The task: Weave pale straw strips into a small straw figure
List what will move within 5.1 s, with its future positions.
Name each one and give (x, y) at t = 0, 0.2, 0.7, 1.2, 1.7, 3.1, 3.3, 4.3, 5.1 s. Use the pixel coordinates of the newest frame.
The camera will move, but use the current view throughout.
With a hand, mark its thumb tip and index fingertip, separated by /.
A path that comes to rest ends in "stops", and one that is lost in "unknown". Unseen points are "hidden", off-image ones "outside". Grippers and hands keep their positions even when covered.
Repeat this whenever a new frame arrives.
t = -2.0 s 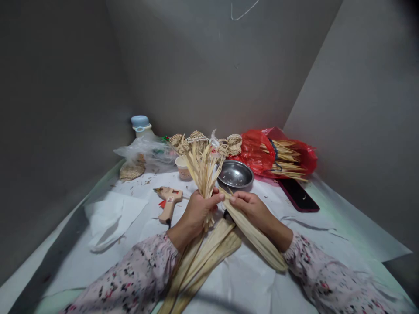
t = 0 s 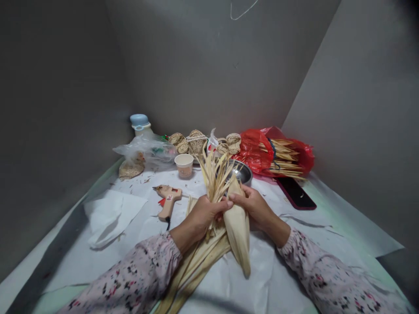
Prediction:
bundle of thin pale straw strips: (215, 185) (218, 186) (205, 181) (209, 181) (212, 184) stops
wide pale corn husk leaf: (237, 223) (240, 231) (228, 211) (232, 198) (232, 190) (236, 183) (235, 184) (231, 183) (233, 186)
left hand: (234, 204)/(228, 207) (239, 208)/(230, 210) (224, 192)/(219, 198) (229, 196)/(224, 203) (229, 198)/(224, 205) (232, 201)/(226, 204) (230, 200)/(225, 206) stops
right hand: (232, 195)/(228, 191) (241, 185)/(240, 188) (232, 201)/(224, 197) (239, 186)/(230, 191) (236, 189)/(229, 189) (229, 207)/(223, 204) (232, 208)/(222, 205) (229, 205)/(220, 204) (232, 197)/(225, 206)

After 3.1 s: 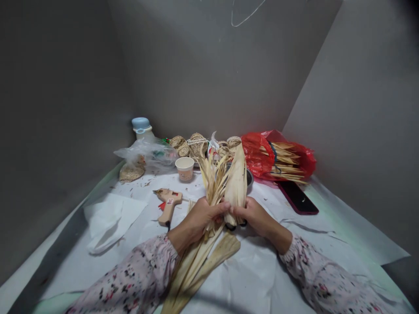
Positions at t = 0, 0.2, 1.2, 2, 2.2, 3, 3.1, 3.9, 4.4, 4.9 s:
bundle of thin pale straw strips: (214, 187) (214, 188) (214, 187) (215, 188) (213, 188) (204, 185) (203, 184) (212, 187) stops
wide pale corn husk leaf: (236, 186) (235, 187) (231, 186) (234, 189) (235, 189) (252, 178) (259, 178) (237, 185) stops
left hand: (232, 204)/(226, 207) (230, 204)/(225, 209) (231, 204)/(226, 213) (230, 203)/(226, 212) (228, 200)/(225, 209) (218, 194)/(217, 196) (216, 192)/(216, 195) (229, 200)/(225, 207) (231, 206)/(226, 210) (230, 206)/(221, 216)
right hand: (230, 211)/(223, 208) (232, 212)/(223, 208) (229, 208)/(220, 207) (232, 200)/(225, 209) (233, 197)/(229, 208) (259, 182)/(257, 191) (265, 180)/(262, 186) (229, 199)/(227, 198) (228, 202)/(224, 200) (227, 206)/(223, 205)

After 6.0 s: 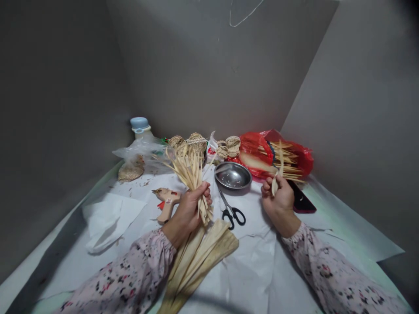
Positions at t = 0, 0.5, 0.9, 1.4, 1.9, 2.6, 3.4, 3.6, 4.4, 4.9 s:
bundle of thin pale straw strips: (194, 180) (207, 185) (210, 186) (210, 187) (211, 187) (211, 187) (212, 186) (208, 185) (197, 181) (210, 186)
wide pale corn husk leaf: (270, 171) (234, 181) (229, 184) (229, 186) (229, 187) (229, 187) (233, 190) (237, 182) (267, 168) (231, 180)
left hand: (209, 184)/(207, 189) (224, 198)/(222, 199) (228, 201)/(228, 197) (228, 202)/(225, 203) (228, 203)/(226, 206) (227, 202)/(226, 205) (226, 201)/(226, 207) (220, 195)/(220, 198) (208, 186)/(210, 187) (228, 201)/(227, 200)
right hand: (277, 173)/(275, 177) (232, 195)/(227, 189) (226, 199)/(222, 195) (225, 204)/(220, 201) (224, 205)/(220, 203) (228, 199)/(221, 198) (232, 196)/(231, 205) (242, 187)/(241, 197) (265, 176)/(262, 175) (225, 197)/(222, 194)

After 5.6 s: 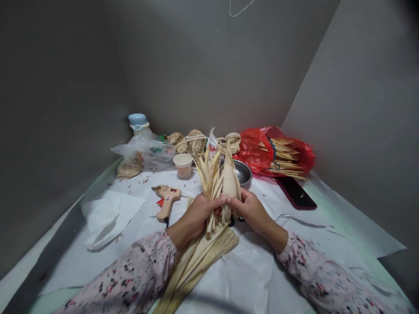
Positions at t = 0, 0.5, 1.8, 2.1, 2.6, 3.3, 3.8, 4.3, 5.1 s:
bundle of thin pale straw strips: (211, 185) (212, 185) (195, 177) (209, 183) (211, 185) (214, 185) (211, 185) (206, 183) (206, 182)
wide pale corn husk leaf: (229, 181) (231, 181) (277, 169) (235, 182) (230, 187) (227, 187) (227, 186) (248, 193) (240, 185)
left hand: (228, 199)/(225, 202) (228, 200)/(222, 206) (210, 183)/(209, 183) (225, 193)/(223, 198) (229, 198)/(229, 197) (230, 201)/(225, 206) (228, 198)/(225, 201) (222, 192)/(221, 194) (222, 190)/(218, 197)
right hand: (226, 199)/(224, 195) (228, 200)/(225, 198) (271, 173)/(272, 175) (231, 190)/(226, 192) (227, 198)/(223, 198) (227, 202)/(224, 202) (227, 196)/(224, 194) (249, 186)/(248, 189) (240, 185)/(237, 187)

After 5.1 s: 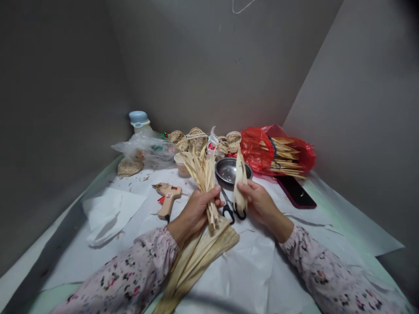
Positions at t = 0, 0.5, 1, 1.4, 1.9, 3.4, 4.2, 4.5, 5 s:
bundle of thin pale straw strips: (206, 181) (211, 184) (213, 185) (209, 183) (208, 181) (213, 184) (210, 182) (204, 179) (189, 175)
wide pale corn husk leaf: (240, 183) (228, 184) (228, 187) (231, 190) (249, 180) (228, 188) (236, 190) (253, 174) (280, 176)
left hand: (222, 188)/(218, 195) (231, 197)/(225, 201) (230, 199)/(226, 206) (225, 193)/(223, 200) (222, 191)/(221, 195) (231, 199)/(229, 201) (225, 193)/(223, 196) (218, 188)/(217, 195) (204, 180)/(204, 184)
right hand: (240, 184)/(237, 186) (228, 194)/(224, 192) (226, 200)/(222, 200) (230, 194)/(228, 195) (247, 180)/(247, 183) (227, 198)/(224, 193) (233, 191)/(232, 193) (247, 178)/(247, 183) (280, 171)/(283, 175)

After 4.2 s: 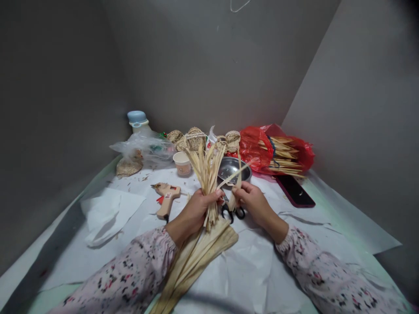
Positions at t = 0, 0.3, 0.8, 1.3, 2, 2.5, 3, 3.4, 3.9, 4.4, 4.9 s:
bundle of thin pale straw strips: (209, 181) (203, 179) (188, 174) (210, 180) (210, 182) (212, 183) (197, 178) (210, 183) (212, 184) (210, 181) (194, 177)
wide pale corn husk leaf: (236, 189) (252, 174) (279, 175) (228, 186) (228, 191) (227, 192) (248, 173) (225, 191) (224, 192) (228, 195) (263, 164)
left hand: (224, 193)/(223, 196) (218, 187)/(217, 194) (203, 180)/(203, 183) (225, 191)/(220, 201) (224, 193)/(221, 201) (228, 198)/(229, 201) (212, 185)/(214, 189) (228, 196)/(228, 198) (228, 198)/(222, 206) (225, 194)/(225, 198) (209, 183)/(209, 187)
right hand: (232, 190)/(231, 192) (247, 178)/(246, 182) (279, 170)/(282, 174) (226, 195)/(221, 194) (227, 194)/(227, 197) (225, 193)/(224, 196) (243, 180)/(241, 184) (224, 198)/(218, 193) (224, 200)/(225, 201) (231, 196)/(231, 196) (279, 170)/(280, 166)

